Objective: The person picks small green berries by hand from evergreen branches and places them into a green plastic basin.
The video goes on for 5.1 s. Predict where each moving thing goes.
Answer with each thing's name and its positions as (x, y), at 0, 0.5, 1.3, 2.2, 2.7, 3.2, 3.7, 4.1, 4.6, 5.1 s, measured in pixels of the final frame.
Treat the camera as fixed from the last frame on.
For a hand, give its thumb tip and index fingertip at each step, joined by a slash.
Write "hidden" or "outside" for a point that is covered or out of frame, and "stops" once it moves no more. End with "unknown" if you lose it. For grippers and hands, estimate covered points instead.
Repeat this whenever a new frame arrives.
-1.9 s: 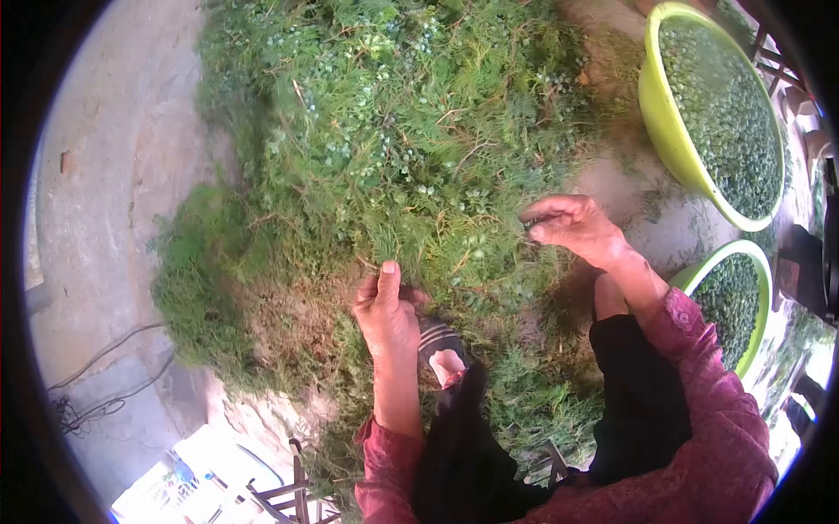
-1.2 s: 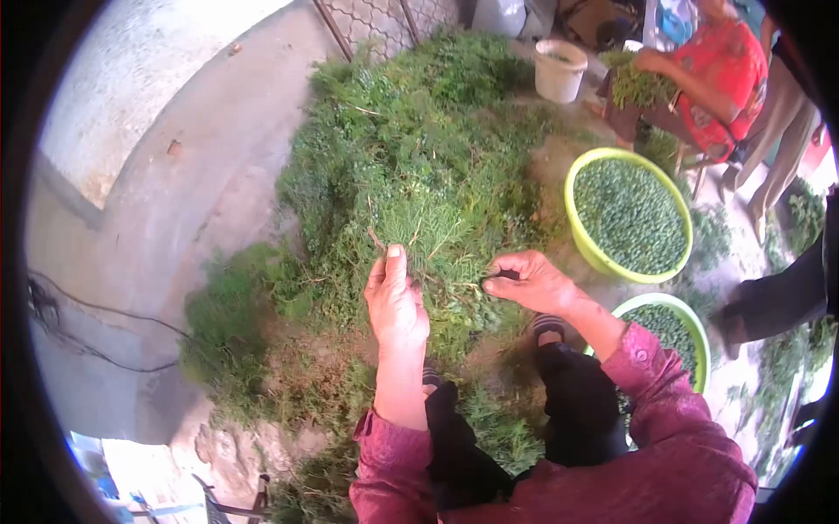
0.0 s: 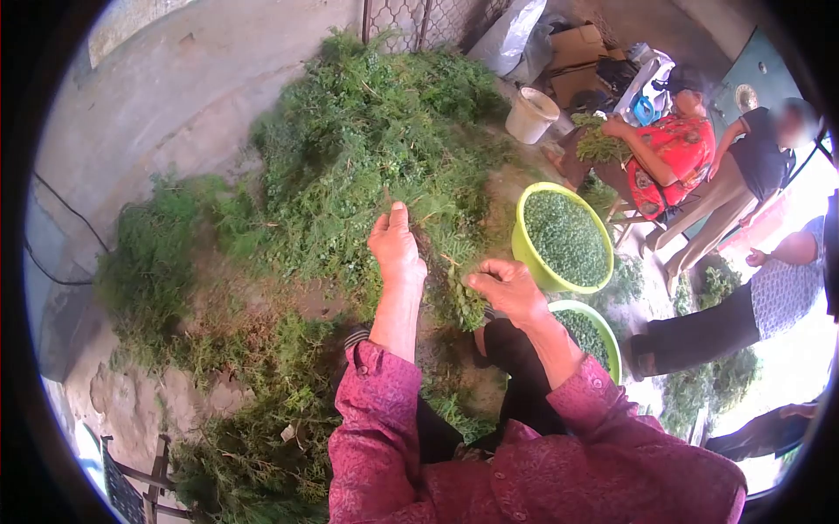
evergreen branch with berries: (439, 249) (433, 245) (450, 263) (458, 270) (463, 278) (467, 271) (453, 265) (471, 264) (472, 277) (462, 272)
left hand: (400, 202)/(397, 209) (391, 206)/(398, 212) (411, 207)/(415, 212) (430, 216)/(434, 223) (435, 215)/(437, 219) (453, 220)/(450, 225) (429, 210)/(434, 229) (451, 209)/(463, 235) (443, 205)/(454, 240) (449, 226)/(461, 243)
right hand: (469, 279)/(473, 280) (492, 290)/(484, 298) (503, 280)/(497, 272) (470, 291)/(466, 274) (484, 288)/(481, 273) (463, 286)/(470, 270) (582, 306)/(583, 305) (554, 304)/(553, 296) (480, 286)/(480, 287) (474, 274)/(476, 275)

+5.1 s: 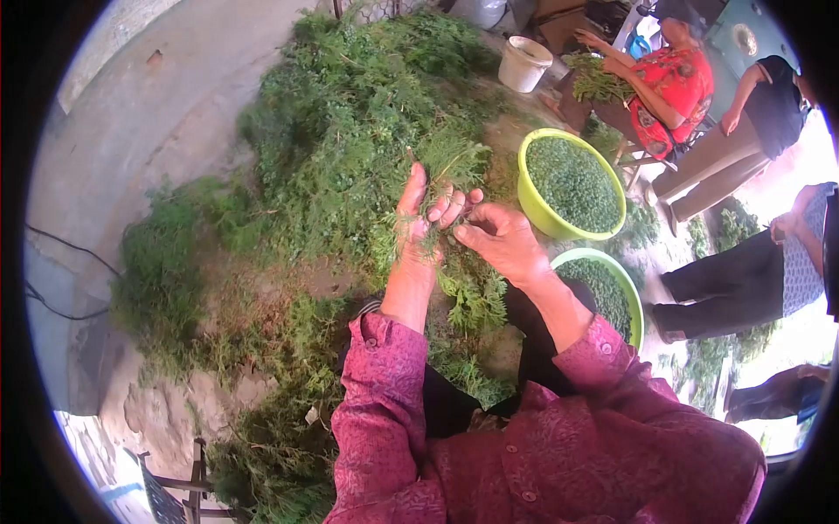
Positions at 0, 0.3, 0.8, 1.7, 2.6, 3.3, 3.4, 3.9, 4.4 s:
evergreen branch with berries: (446, 229) (443, 235) (438, 231) (462, 236) (491, 246) (457, 195) (459, 195) (464, 219) (471, 228)
left hand: (424, 181)/(442, 198) (396, 162)/(435, 162) (414, 164)/(448, 172) (434, 169)/(475, 161) (503, 212)/(498, 206) (465, 185)/(467, 191) (463, 188)/(466, 194) (453, 181)/(454, 184) (466, 188)/(467, 191)
right hand: (464, 230)/(468, 231) (500, 243)/(497, 248) (455, 238)/(461, 230) (517, 240)/(522, 234) (499, 226)/(501, 217) (480, 238)/(487, 221) (478, 237)/(487, 222) (555, 209)/(548, 208) (494, 205)/(500, 209)

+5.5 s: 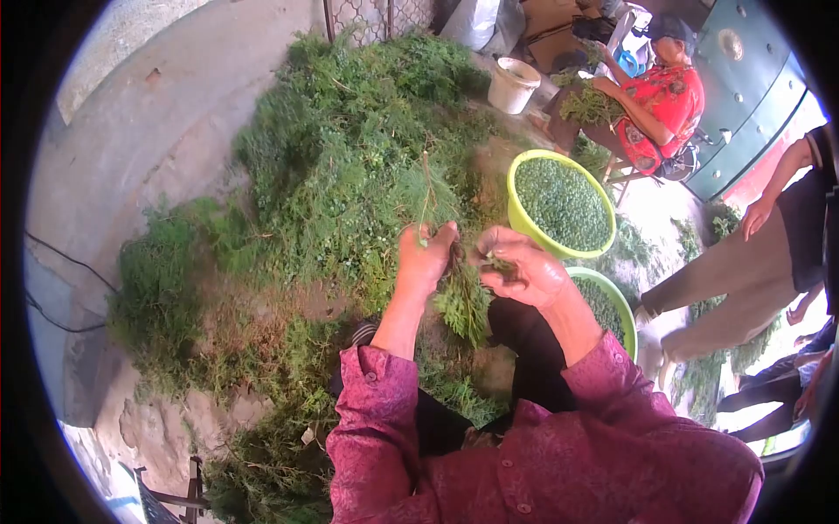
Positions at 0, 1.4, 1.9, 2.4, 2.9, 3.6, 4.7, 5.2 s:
evergreen branch with berries: (448, 249) (449, 253) (432, 247) (444, 252) (440, 248) (474, 219) (411, 213) (416, 207)
left hand: (453, 223)/(453, 233) (441, 212)/(443, 221) (417, 205)/(420, 210) (441, 214)/(440, 216) (430, 210)/(431, 217) (445, 220)/(458, 212) (420, 209)/(418, 213) (433, 210)/(431, 213)
right hand: (495, 246)/(489, 250) (519, 287)/(525, 280) (493, 295)/(502, 295) (497, 231)/(493, 229) (599, 291)/(603, 279) (503, 262)/(485, 249) (446, 235)/(447, 216) (455, 225)/(453, 222)

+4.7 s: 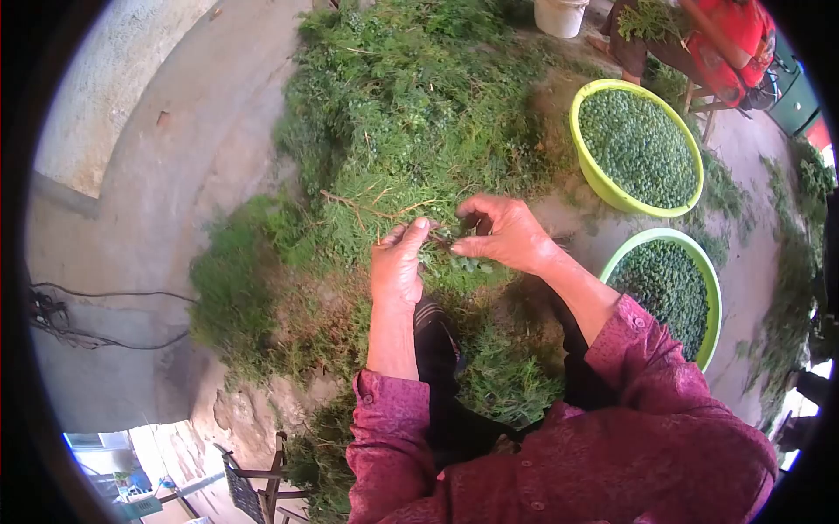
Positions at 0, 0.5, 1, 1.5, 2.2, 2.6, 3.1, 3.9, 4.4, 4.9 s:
evergreen branch with berries: (413, 225) (417, 217) (409, 219) (396, 224) (397, 216) (374, 228) (379, 225) (378, 223) (366, 219) (380, 226)
handful of small green berries: hidden hidden hidden (482, 223) (478, 220) (476, 219) hidden hidden (472, 237) (470, 243)
left hand: (422, 219)/(425, 220) (439, 219)/(440, 218) (430, 216)/(431, 218) (390, 214)/(394, 211) (432, 214)/(439, 205) (373, 215)/(384, 206) (390, 215)/(401, 206) (414, 212)/(418, 212) (358, 218)/(370, 218) (374, 216)/(379, 215)
right hand: (459, 248)/(463, 218) (471, 233)/(471, 225) (467, 239)/(467, 220) (478, 212)/(479, 225) (442, 233)/(451, 237) (477, 189)/(474, 208) (440, 238)/(463, 214) (435, 222)/(461, 198) (458, 218)/(466, 219) (443, 221)/(452, 233)

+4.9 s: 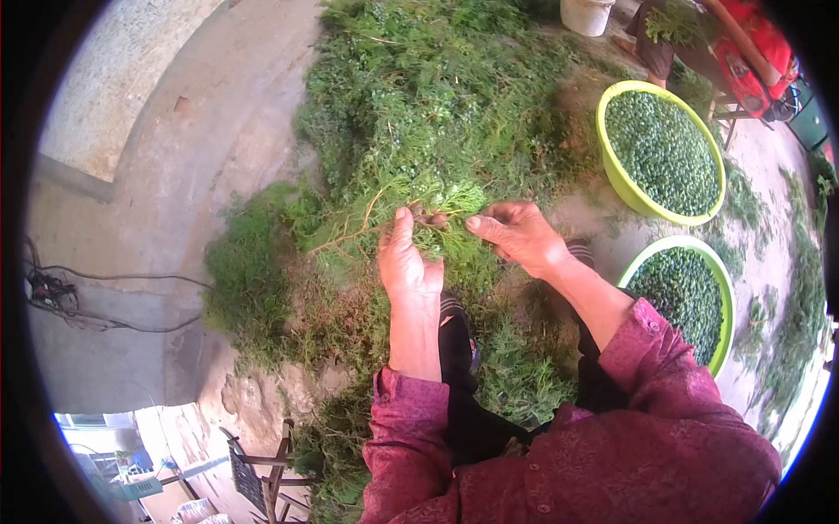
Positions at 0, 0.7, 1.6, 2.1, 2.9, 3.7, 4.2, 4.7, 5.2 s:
evergreen branch with berries: (406, 220) (389, 216) (433, 212) (415, 218) (387, 224) (401, 220) (413, 221) (425, 224) (417, 231)
handful of small green berries: (501, 243) (498, 252) (490, 263) (486, 269) (491, 267) hidden hidden hidden (519, 233)
left hand: (400, 209)/(405, 209) (365, 217)/(377, 215) (429, 208)/(446, 205) (388, 216)/(408, 212) (376, 216)/(396, 214) (417, 211)/(430, 217) (414, 216)/(421, 222) (436, 217)/(442, 224) (422, 226)/(426, 232)
right hand: (472, 218)/(480, 231) (486, 232)/(475, 243) (461, 219)/(461, 236) (463, 254)/(464, 259) (471, 255)/(476, 260) (475, 233)/(485, 239) (493, 213)/(486, 214) (475, 223)/(480, 220) (502, 199)/(497, 213)

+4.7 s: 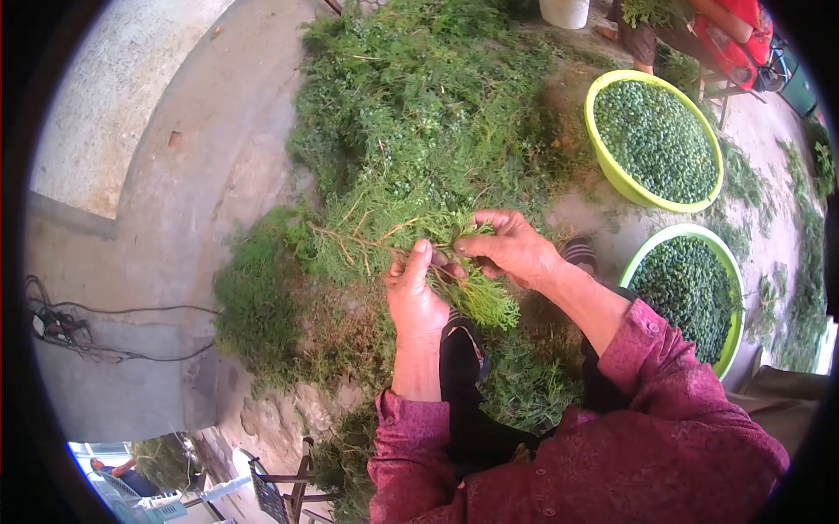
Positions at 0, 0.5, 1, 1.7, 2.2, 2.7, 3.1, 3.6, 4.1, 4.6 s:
evergreen branch with berries: (409, 249) (401, 257) (412, 254) (475, 286) (467, 286) (453, 286) (484, 287) (488, 331) (640, 377) (406, 400)
small evergreen sprig: hidden hidden hidden (727, 305) (727, 305) (727, 305) (724, 307) (756, 334) (669, 373) (368, 342)
left hand: (419, 241)/(426, 247) (405, 252)/(410, 257) (425, 251)/(431, 258) (464, 259)/(464, 267) (462, 266)/(459, 275) (447, 266)/(444, 276) (476, 266)/(474, 278) (484, 323)/(476, 320) (643, 430)/(646, 389) (393, 390)/(381, 378)
right hand: (458, 243)/(464, 239) (482, 217)/(479, 230) (483, 225)/(490, 226) (740, 343)/(735, 342) (718, 357)/(731, 336) (723, 312)/(740, 281) (731, 326)/(730, 322) (754, 343)/(754, 349) (663, 397)/(652, 384) (712, 324)/(713, 324)

